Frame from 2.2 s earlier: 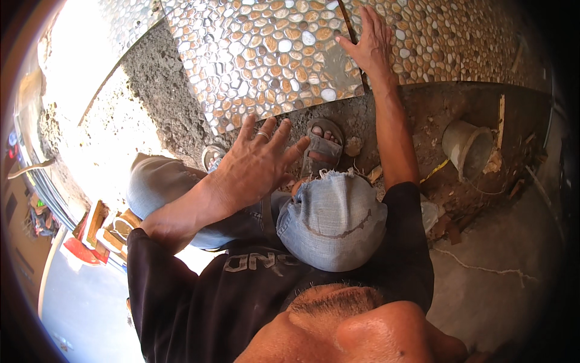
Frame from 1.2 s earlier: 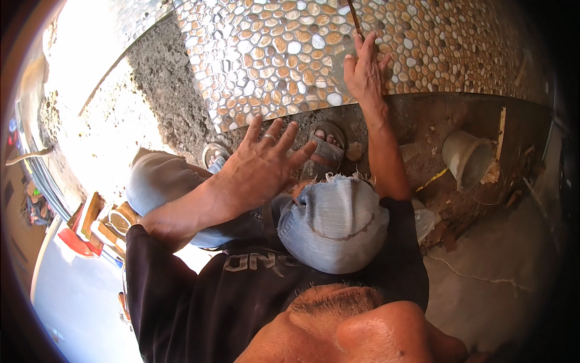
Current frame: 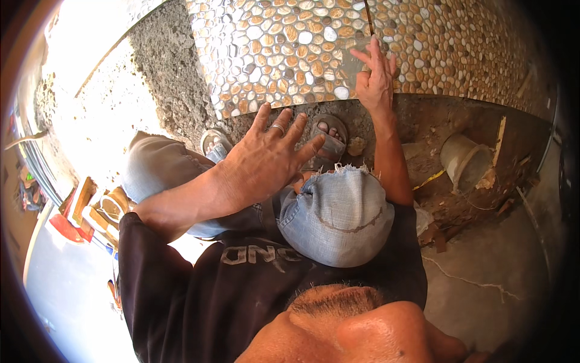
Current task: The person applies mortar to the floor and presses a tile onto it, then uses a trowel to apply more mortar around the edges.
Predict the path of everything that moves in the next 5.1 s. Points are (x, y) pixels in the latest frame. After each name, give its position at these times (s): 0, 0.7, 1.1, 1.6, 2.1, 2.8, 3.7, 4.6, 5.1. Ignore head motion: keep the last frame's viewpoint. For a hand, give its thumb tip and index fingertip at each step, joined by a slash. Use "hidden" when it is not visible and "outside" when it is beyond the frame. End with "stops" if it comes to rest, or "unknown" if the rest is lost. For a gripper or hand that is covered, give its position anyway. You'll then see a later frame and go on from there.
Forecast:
right hand: (363, 68)/(370, 36) (362, 59)/(368, 29) (358, 68)/(359, 36) (362, 75)/(348, 49) (360, 67)/(343, 68) (395, 106)/(385, 96) (371, 143)/(374, 126) (334, 103)/(352, 80) (338, 92)/(348, 67)

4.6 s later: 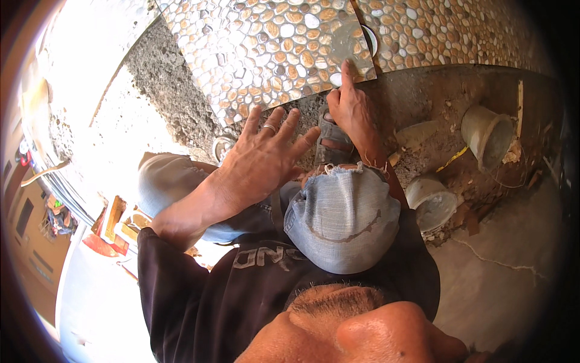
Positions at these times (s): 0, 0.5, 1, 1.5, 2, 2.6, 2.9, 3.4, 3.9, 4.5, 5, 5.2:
right hand: (334, 92)/(348, 64) (336, 80)/(341, 51) (341, 88)/(348, 61) (343, 90)/(350, 63) (326, 84)/(323, 53) (333, 84)/(326, 57) (346, 94)/(337, 69) (344, 97)/(340, 72) (403, 151)/(398, 129) (426, 181)/(445, 178) (440, 194)/(445, 193) (439, 182)/(446, 183)

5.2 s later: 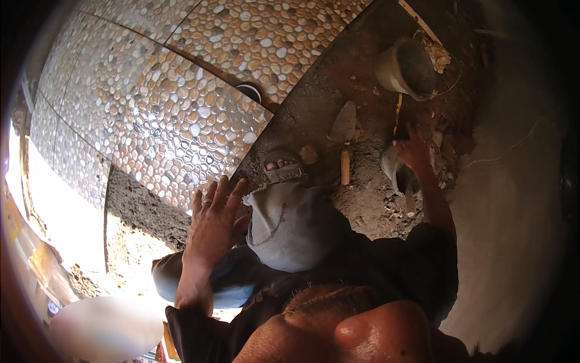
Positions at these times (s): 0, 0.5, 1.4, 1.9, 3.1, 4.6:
left hand: (246, 218)/(242, 181) (247, 217)/(243, 182) (241, 282)/(220, 257) outside/(257, 353) (339, 281)/(325, 275) (282, 206)/(279, 204)
right hand: (398, 144)/(407, 139) (426, 99)/(422, 98) (375, 261)/(373, 213) (410, 310)/(408, 296) (390, 206)/(382, 189) (301, 138)/(301, 134)

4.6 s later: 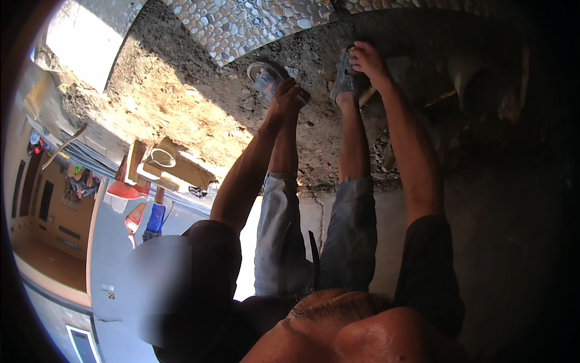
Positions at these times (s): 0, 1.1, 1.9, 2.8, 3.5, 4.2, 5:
pebble-pattern tile with a mortar-smeared corner: (245, 16) (253, 22) (252, 16) (232, 13) (193, 43) (204, 135) (224, 141)
left hand: (297, 89)/(296, 85) (256, 52)/(263, 49) (247, 52)/(256, 49) (232, 50)/(242, 43) (186, 95)/(193, 84) (179, 193)/(186, 179) (200, 213)/(205, 193)
right hand: (350, 49)/(354, 44) (309, 34)/(307, 30) (308, 33)/(306, 27) (287, 31)/(286, 28) (224, 81)/(225, 66) (358, 78)/(356, 77) (378, 33)/(377, 31)

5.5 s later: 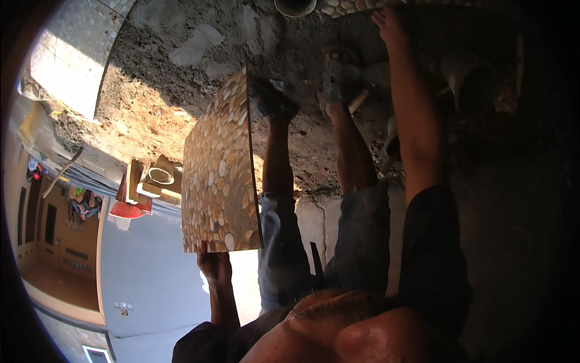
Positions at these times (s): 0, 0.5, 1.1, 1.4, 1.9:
pebble-pattern tile with a curved notch: (353, 5) (347, 7) (339, 10) (334, 12) outside
right hand: (386, 8)/(384, 6) (335, 13)/(335, 15) (341, 10)/(340, 8) (346, 9)/(345, 6) (367, 7)/(362, 3)

